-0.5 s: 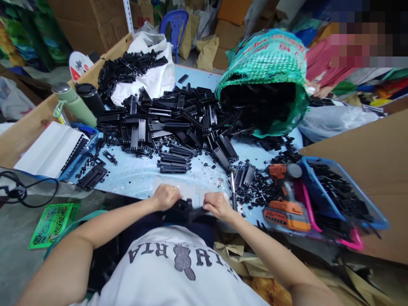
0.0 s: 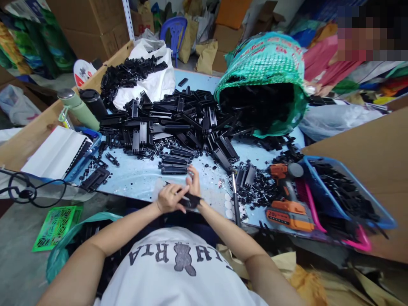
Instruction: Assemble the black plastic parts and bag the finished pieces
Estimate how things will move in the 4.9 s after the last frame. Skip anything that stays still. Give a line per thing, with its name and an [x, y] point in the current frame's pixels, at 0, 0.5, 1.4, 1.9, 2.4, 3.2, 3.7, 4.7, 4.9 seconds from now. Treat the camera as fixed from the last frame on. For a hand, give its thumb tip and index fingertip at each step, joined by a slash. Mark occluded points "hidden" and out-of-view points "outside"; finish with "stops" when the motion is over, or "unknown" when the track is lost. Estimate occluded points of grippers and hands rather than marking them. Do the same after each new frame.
black plastic hinged assembly: [189, 201] [175, 180] [171, 181] stops
black plastic slotted base: hidden hidden [187, 181] [199, 185] [198, 188] [198, 193] [193, 195] [192, 200] [191, 197]
short black plastic piece: hidden hidden hidden [151, 165] [190, 181] [186, 185] [189, 179] hidden hidden
left hand: [184, 211]/[186, 189] [178, 186]/[180, 172] [123, 154]/[117, 154] [152, 169]/[151, 161] [188, 186]/[191, 178] [185, 187]/[187, 180] [184, 185]/[186, 175] [188, 203]/[195, 196] [185, 197]/[194, 194]
right hand: [193, 176]/[190, 167] [206, 168]/[209, 159] [192, 183]/[181, 180] [197, 188]/[204, 178] [195, 186]/[191, 173] [198, 181]/[195, 174] [192, 186]/[191, 173] unknown

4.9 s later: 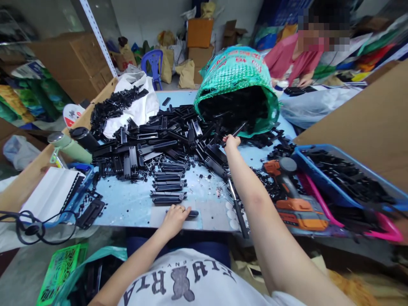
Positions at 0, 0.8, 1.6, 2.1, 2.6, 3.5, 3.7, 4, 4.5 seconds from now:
black plastic slotted base: [189, 213] [192, 221] [188, 216] [187, 214] [171, 212] stops
long black plastic strip: [238, 130] [199, 224] [197, 219] [195, 216] [189, 219] [181, 219] stops
left hand: [183, 215]/[191, 210] [196, 231]/[190, 213] [194, 225]/[189, 208] [196, 227]/[192, 210] [148, 177]/[152, 175] [157, 208]/[155, 212] [158, 207]/[156, 206] [157, 207]/[155, 207] [155, 212]/[155, 215]
right hand: [227, 131]/[228, 133] [204, 227]/[209, 222] [202, 222]/[208, 217] [202, 219]/[207, 213] [195, 208]/[196, 204] [186, 202]/[187, 203] [185, 207]/[186, 207] [184, 210]/[183, 211] [187, 213]/[183, 213]

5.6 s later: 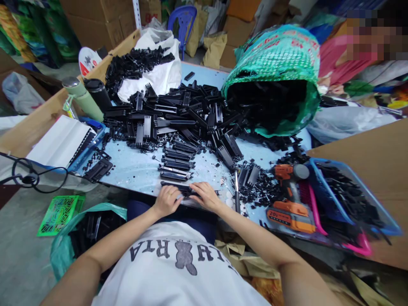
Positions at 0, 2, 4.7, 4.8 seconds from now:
black plastic slotted base: [182, 190] [190, 200] [173, 185] [173, 185]
left hand: [183, 196]/[180, 192] [188, 212]/[189, 190] unknown
right hand: [190, 196]/[186, 185] [208, 185]/[211, 173] [234, 145]/[234, 143] [257, 149]/[259, 148]

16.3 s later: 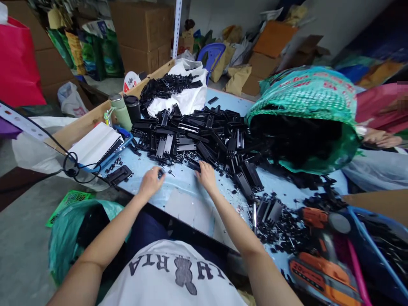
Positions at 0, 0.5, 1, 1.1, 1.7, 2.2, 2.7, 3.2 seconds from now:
black plastic slotted base: [194, 166] [212, 202] [207, 207] [212, 206] [224, 203] [222, 196] [223, 196] [202, 210]
short black plastic piece: [161, 173] [186, 200] [201, 192] [204, 196] [219, 196] [220, 192] [221, 192] [189, 213]
left hand: [164, 176]/[162, 171] [185, 203]/[187, 198] [199, 197]/[201, 190] [203, 200]/[206, 192] [216, 201]/[220, 194] [217, 199]/[222, 188] [219, 193]/[225, 187] [187, 207]/[186, 194]
right hand: [198, 171]/[198, 164] [217, 207]/[220, 197] [209, 198]/[205, 188] [210, 203]/[207, 191] [221, 209]/[223, 193] [225, 202]/[226, 186] [220, 201]/[225, 184] [259, 178]/[258, 175]

